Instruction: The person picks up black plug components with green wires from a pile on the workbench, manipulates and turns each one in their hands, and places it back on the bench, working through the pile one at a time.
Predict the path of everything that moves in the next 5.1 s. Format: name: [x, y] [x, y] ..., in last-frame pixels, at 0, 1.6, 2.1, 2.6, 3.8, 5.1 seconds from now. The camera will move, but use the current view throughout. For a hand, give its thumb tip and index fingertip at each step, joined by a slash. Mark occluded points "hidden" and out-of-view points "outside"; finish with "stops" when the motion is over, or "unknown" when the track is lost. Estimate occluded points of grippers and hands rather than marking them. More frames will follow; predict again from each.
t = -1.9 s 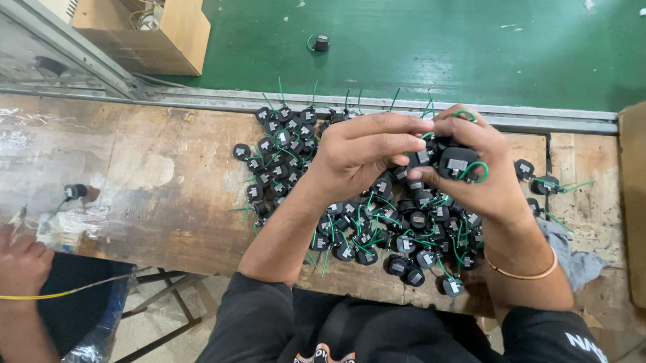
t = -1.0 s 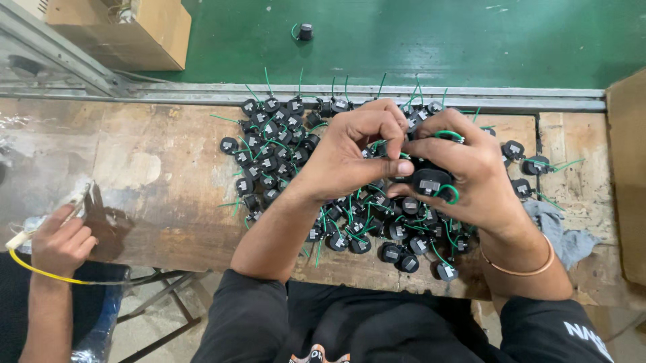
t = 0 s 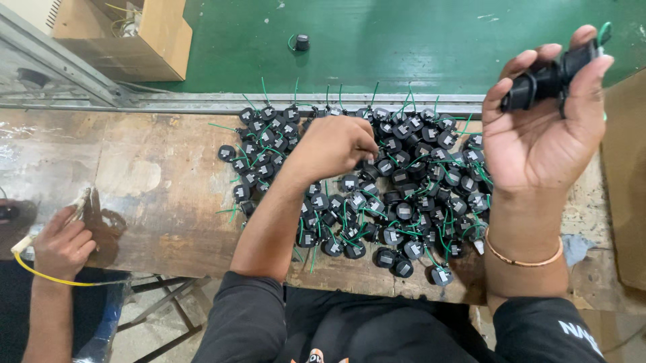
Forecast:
bunch of black plugs with green wires: [550, 79] [645, 69] hidden hidden hidden hidden
left hand: [367, 159]/[375, 155] [378, 158]/[376, 128] [370, 180]/[383, 158] [361, 160]/[369, 153] [332, 166]/[340, 166] [356, 153]/[357, 141]
right hand: [603, 79]/[586, 61] [627, 82]/outside unknown

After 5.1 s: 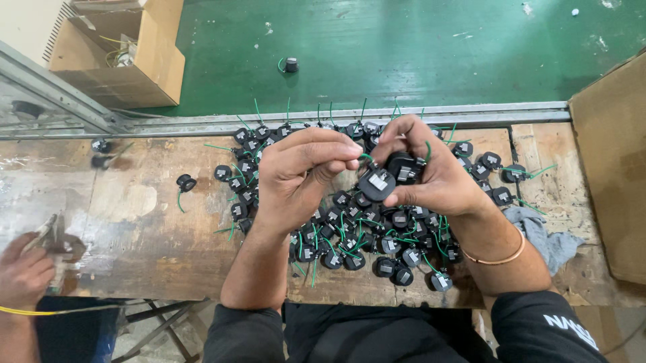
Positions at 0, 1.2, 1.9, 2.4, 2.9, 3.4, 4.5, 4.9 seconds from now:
black plug with green wire: [376, 184] [397, 180] [409, 182] [405, 181] [375, 180] [347, 179] [439, 126] [444, 140]
left hand: [351, 163]/[352, 151] [385, 185]/[396, 166] [399, 206]/[410, 186] [393, 205]/[415, 191] [390, 216]/[405, 200] [347, 164]/[345, 154] [350, 170]/[354, 156] [334, 158]/[335, 158]
right hand: [384, 203]/[385, 137] [372, 206]/[383, 106] [383, 209]/[395, 102] [384, 213]/[389, 106] [381, 221]/[359, 122] [361, 204]/[337, 143] [403, 135]/[426, 97] [406, 148]/[407, 117]

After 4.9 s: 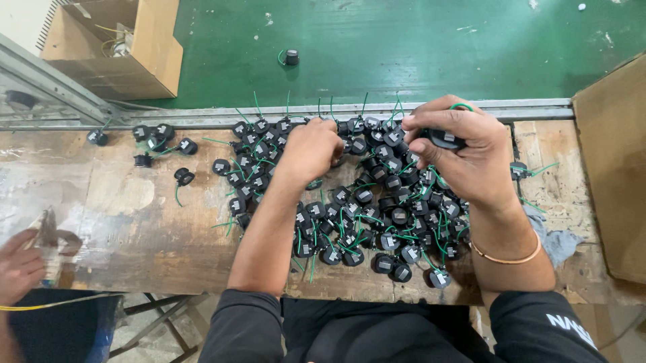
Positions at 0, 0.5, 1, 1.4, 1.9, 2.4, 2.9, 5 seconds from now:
black plug with green wire: hidden [350, 177] [376, 169] [381, 184] [399, 185] [398, 182] [390, 187] hidden
left hand: [334, 153]/[334, 153] [343, 144]/[356, 144] [373, 175]/[356, 162] [391, 188]/[364, 180] [397, 201]/[388, 180] [397, 200]/[392, 176] [370, 191]/[388, 177] [257, 256]/[246, 246]
right hand: [407, 145]/[408, 114] [354, 206]/[341, 157] [368, 187]/[371, 153] [375, 194]/[374, 167] [393, 188]/[394, 158] [391, 189]/[394, 156] [382, 200]/[384, 165] unknown

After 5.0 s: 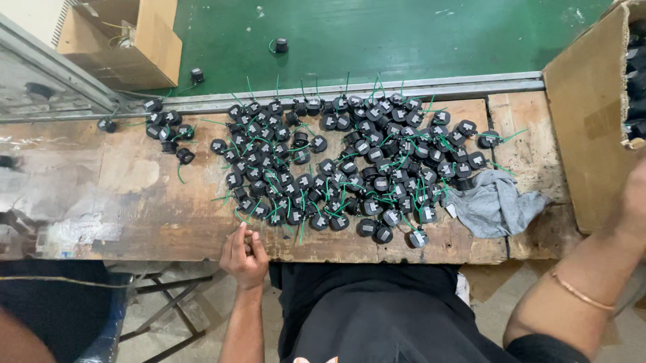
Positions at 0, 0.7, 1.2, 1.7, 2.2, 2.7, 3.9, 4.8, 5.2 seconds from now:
left hand: [254, 228]/[243, 218] [256, 228]/[250, 218] [258, 236]/[254, 227] [259, 238]/[255, 230] [259, 240]/[256, 233] [258, 239]/[255, 233] [261, 238]/[261, 232] [296, 227]/[279, 215] [287, 230]/[279, 221]

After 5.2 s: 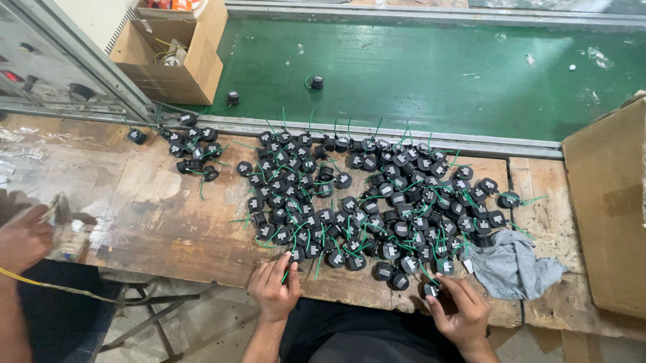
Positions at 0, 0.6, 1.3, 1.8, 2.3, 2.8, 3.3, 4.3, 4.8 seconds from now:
left hand: [294, 262]/[288, 252] [288, 263]/[285, 255] [285, 265]/[283, 256] [284, 261]/[281, 257] [282, 258]/[279, 252] [283, 256]/[280, 249] [281, 257]/[281, 251] [282, 258]/[281, 253] [302, 241]/[301, 238]
right hand: [428, 293]/[439, 275] [432, 289]/[438, 277] [435, 292]/[439, 282] [441, 286]/[451, 274] [436, 282]/[459, 262] [435, 280]/[465, 259] [432, 281]/[461, 260] [433, 282]/[453, 264] [433, 274]/[443, 250]

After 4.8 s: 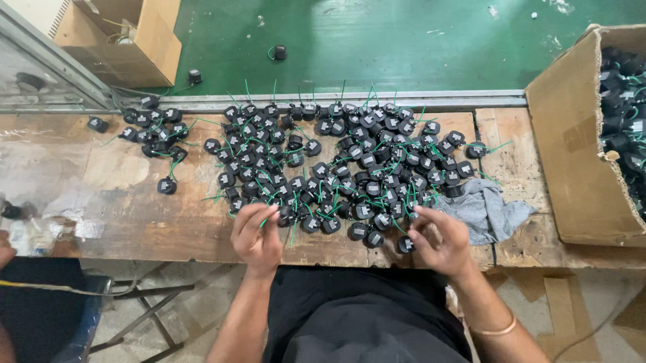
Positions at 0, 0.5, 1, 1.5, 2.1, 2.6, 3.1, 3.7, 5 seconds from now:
black plug with green wire: [284, 217] [393, 122] [395, 108] [441, 92] [385, 127] hidden hidden [426, 104] hidden
black plug with green wire: hidden hidden hidden hidden [366, 126] [378, 133] [423, 94] [420, 88] hidden
black plug with green wire: hidden hidden hidden hidden hidden hidden hidden [350, 114] [414, 91]
left hand: [278, 210]/[276, 206] [383, 111]/[386, 100] [382, 118]/[366, 102] [358, 136]/[360, 137] [365, 99]/[367, 89] [378, 116]/[354, 109] [347, 137]/[350, 136] [349, 104]/[357, 98] [342, 116]/[336, 104]
right hand: [410, 230]/[417, 204] [380, 141]/[378, 110] [381, 126]/[394, 96] [421, 101]/[419, 65] [359, 152]/[356, 123] [369, 149]/[374, 122] [407, 107]/[392, 79] [397, 127]/[394, 79] [380, 106]/[404, 85]

